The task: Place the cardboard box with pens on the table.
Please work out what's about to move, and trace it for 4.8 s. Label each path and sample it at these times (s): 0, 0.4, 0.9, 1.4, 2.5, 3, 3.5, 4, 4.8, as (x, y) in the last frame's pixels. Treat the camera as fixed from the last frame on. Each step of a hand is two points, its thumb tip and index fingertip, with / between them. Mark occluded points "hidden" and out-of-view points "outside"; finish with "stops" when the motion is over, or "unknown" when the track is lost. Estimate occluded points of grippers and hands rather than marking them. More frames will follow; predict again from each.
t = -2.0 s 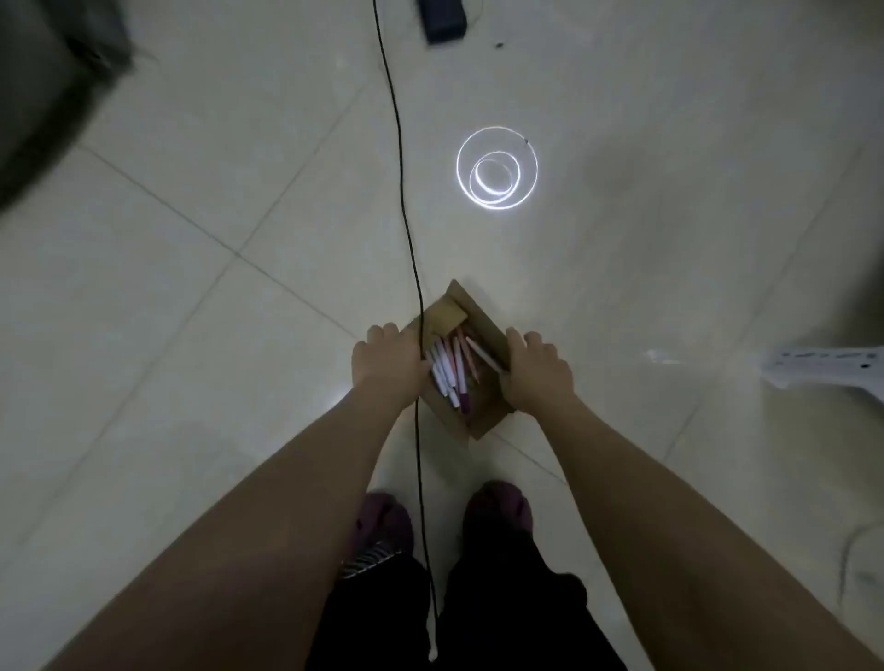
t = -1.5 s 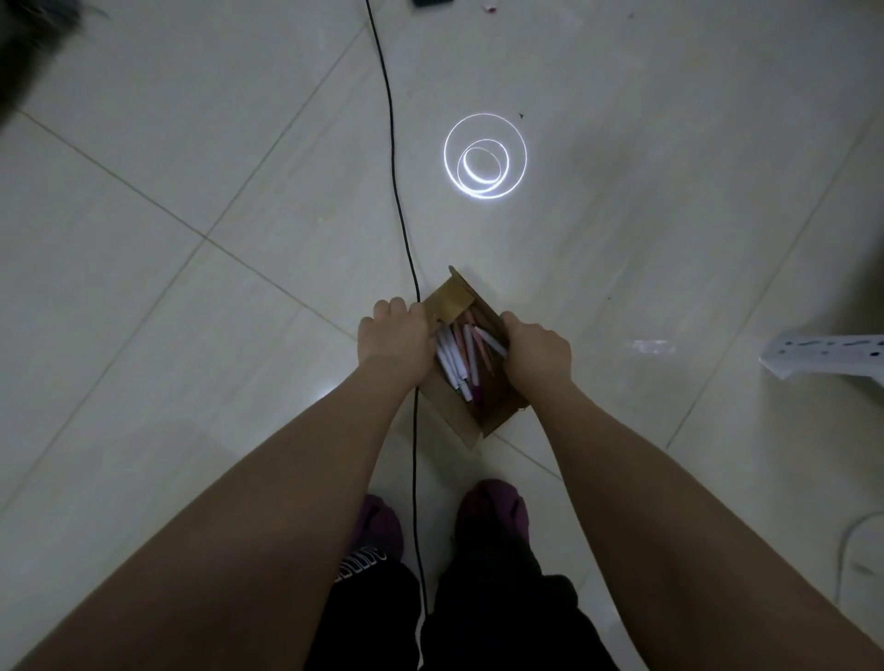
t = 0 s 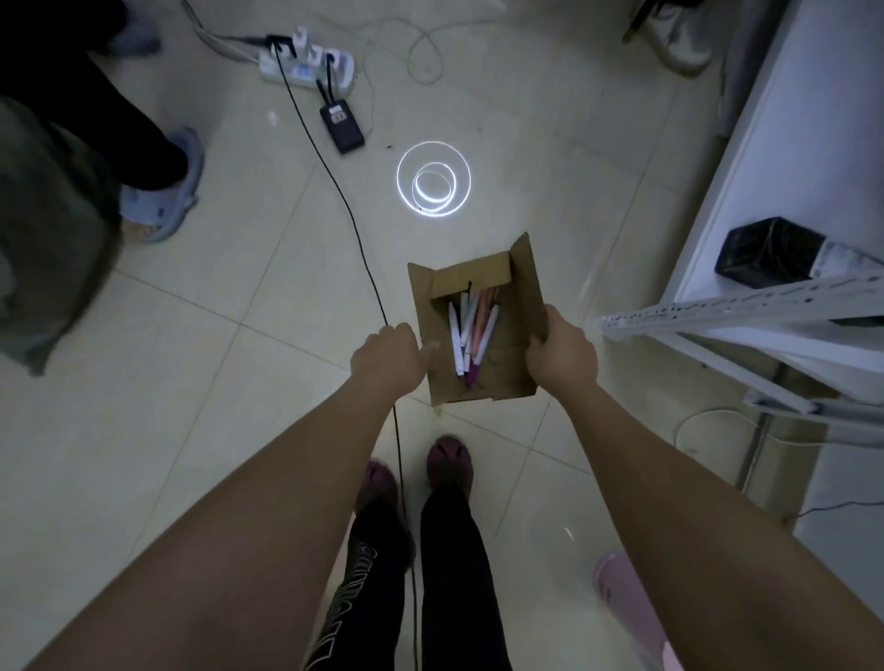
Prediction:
small cardboard box with pens: (479, 327) (435, 254) outside outside outside outside hidden hidden hidden
left hand: (434, 336)/(403, 341) (352, 245)/(347, 245) outside outside unknown
right hand: (537, 335)/(532, 316) (504, 268)/(500, 238) (516, 11)/outside outside unknown

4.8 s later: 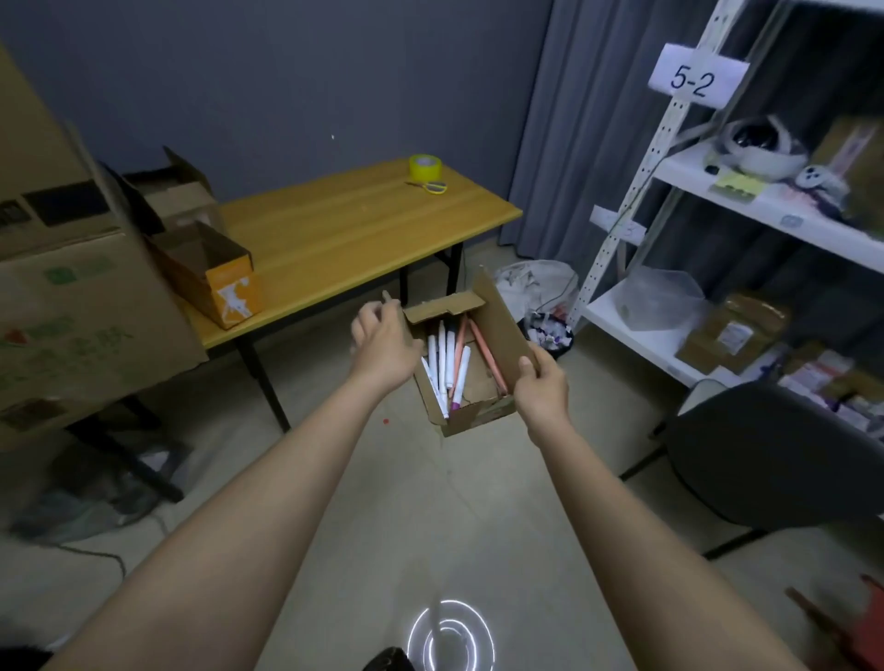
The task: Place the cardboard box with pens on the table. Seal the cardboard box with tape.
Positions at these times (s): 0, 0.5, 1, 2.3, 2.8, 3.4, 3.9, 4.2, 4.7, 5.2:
small cardboard box with pens: (461, 358) (390, 258) (334, 228) (292, 236) (290, 249) stops
left hand: (417, 335)/(393, 296) (348, 241)/(338, 216) (274, 199)/(281, 194) (244, 222)/(248, 227) (251, 232)/(243, 230) (344, 162)/(344, 164) (419, 136)/(417, 136) (422, 126)/(418, 126) (417, 146)/(412, 146) (418, 164)/(410, 164)
right hand: (527, 357)/(527, 341) (433, 240)/(423, 232) (367, 195)/(358, 191) (314, 201)/(311, 209) (308, 219)/(318, 217) (379, 176)/(375, 178) (445, 144)/(440, 146) (445, 136)/(441, 135) (437, 155)/(434, 161) (425, 171)/(422, 168)

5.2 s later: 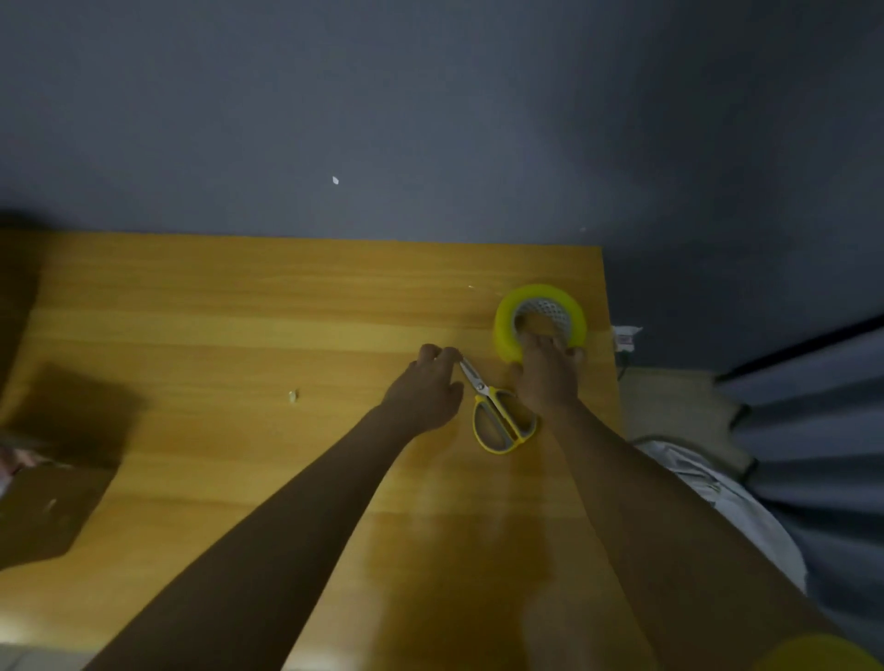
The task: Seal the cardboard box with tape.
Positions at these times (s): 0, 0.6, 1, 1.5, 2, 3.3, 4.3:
yellow roll of packing tape: (540, 324) (543, 320) (541, 335) (543, 335) (544, 335) (433, 335) (71, 487)
left hand: (459, 381)/(455, 353) (466, 355)/(463, 333) (464, 311)/(463, 288) (479, 281)/(488, 273) (478, 283)/(495, 272) (311, 334)/(311, 316) outside
right hand: (513, 358)/(523, 334) (528, 345)/(528, 317) (512, 377)/(526, 345) (491, 324)/(525, 317) (493, 324)/(525, 321) (387, 372)/(415, 344) (7, 503)/(82, 452)

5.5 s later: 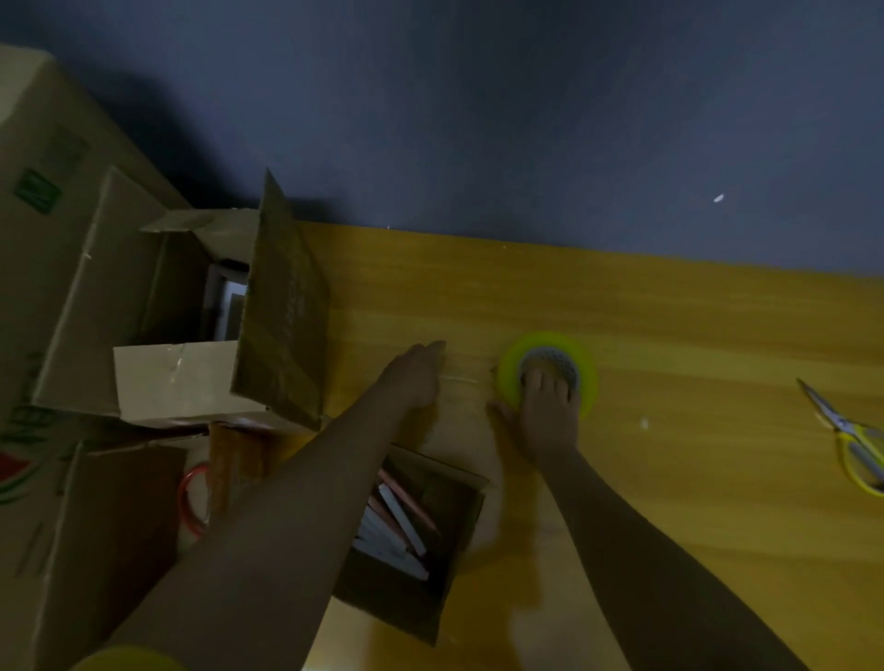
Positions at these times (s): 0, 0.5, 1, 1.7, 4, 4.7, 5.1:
small cardboard box with pens: (401, 533) (401, 533) (395, 516) (457, 531) (486, 536) (457, 554) (455, 549)
left hand: (424, 377)/(440, 335) (421, 379)/(436, 320) (340, 502)/(291, 467) (386, 544)/(380, 490) (413, 520)/(425, 517) (428, 556)/(444, 507) (554, 508)/(530, 541)
right hand: (494, 392)/(534, 368) (506, 472)/(535, 440) (460, 543)/(497, 498) (383, 568)/(400, 526) (427, 534)/(429, 541) (494, 516)/(485, 517) (557, 537)/(533, 539)

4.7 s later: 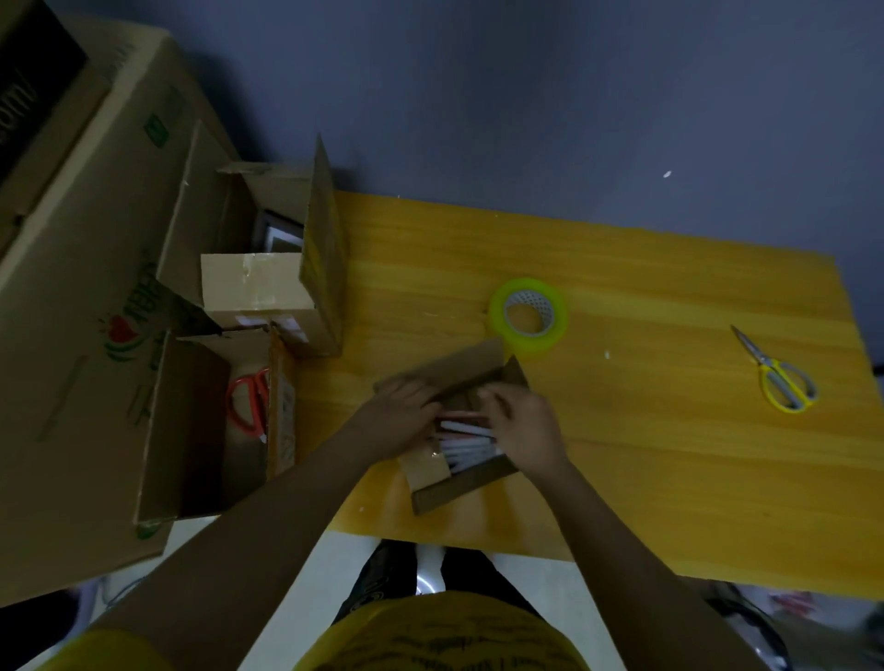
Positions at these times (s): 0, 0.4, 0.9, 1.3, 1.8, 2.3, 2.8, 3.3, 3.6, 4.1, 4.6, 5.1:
small cardboard box with pens: (456, 426) (457, 422) (446, 435) (443, 438) (436, 440) (426, 437) (430, 437) (440, 439) stops
yellow roll of packing tape: (528, 314) (528, 314) (528, 314) (528, 314) (528, 314) (528, 314) (528, 314) (527, 312) (525, 311) (542, 298) (575, 318) (575, 363)
left hand: (433, 434)/(445, 402) (531, 395)/(512, 416) (481, 424)/(476, 426) (470, 429)/(467, 430) (458, 430)/(460, 430) (454, 420)/(457, 423) (454, 426)/(461, 433) (458, 343)/(449, 358) (454, 299)/(446, 304) (493, 321)/(469, 294) (529, 284)/(495, 256) (517, 278)/(516, 288)
right hand: (485, 392)/(478, 397) (532, 417)/(514, 422) (483, 437)/(501, 417) (491, 432)/(500, 423) (465, 425)/(492, 416) (474, 426)/(485, 424) (475, 427)/(485, 425) (518, 339)/(523, 321) (496, 344)/(511, 310) (533, 330)/(533, 286) (569, 353)/(580, 306) (575, 398)/(591, 366)

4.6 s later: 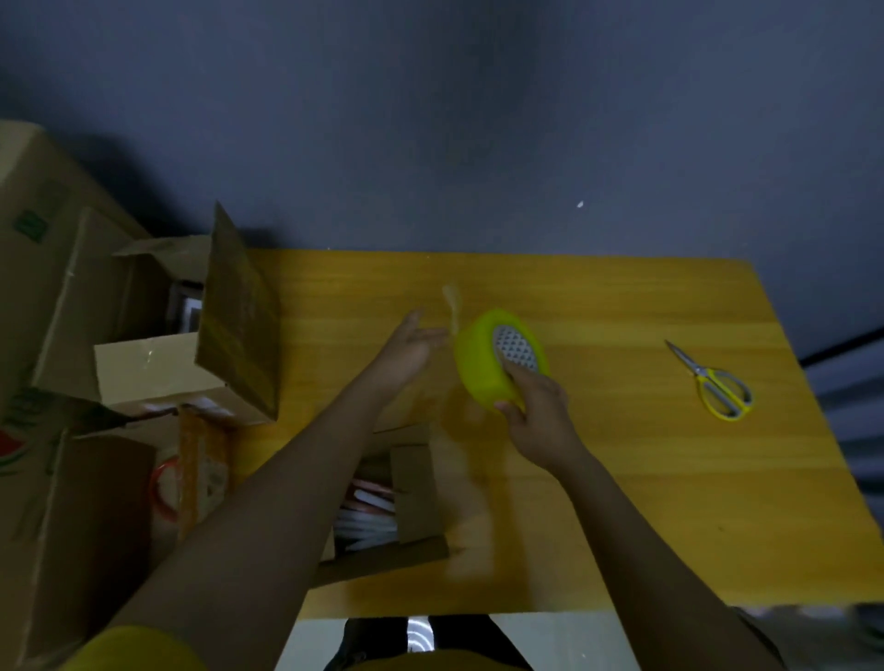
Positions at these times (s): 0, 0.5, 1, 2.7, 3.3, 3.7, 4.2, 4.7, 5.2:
yellow roll of packing tape: (501, 360) (505, 407) (504, 434) (639, 455) stops
yellow-handled scissors: (711, 382) (711, 382) (711, 382) (719, 377) (686, 380) (634, 391) (630, 416) (609, 430) (608, 427)
strip of clear tape: hidden hidden hidden hidden hidden hidden hidden (565, 426) (542, 411)
left hand: (448, 333)/(416, 306) (432, 331)/(432, 341) (426, 353)/(414, 364) (557, 411)/(558, 403) (557, 410)/(559, 409) (552, 415)/(556, 419) (548, 429)/(549, 432) (544, 419)/(543, 422) (517, 409)/(518, 407)
right hand: (496, 398)/(502, 349) (505, 446)/(519, 409) (491, 408)/(519, 444) (723, 404)/(726, 390) (696, 384)/(718, 392) (647, 396)/(657, 381) (652, 420)/(645, 376) (628, 407)/(633, 415) (626, 410)/(637, 413)

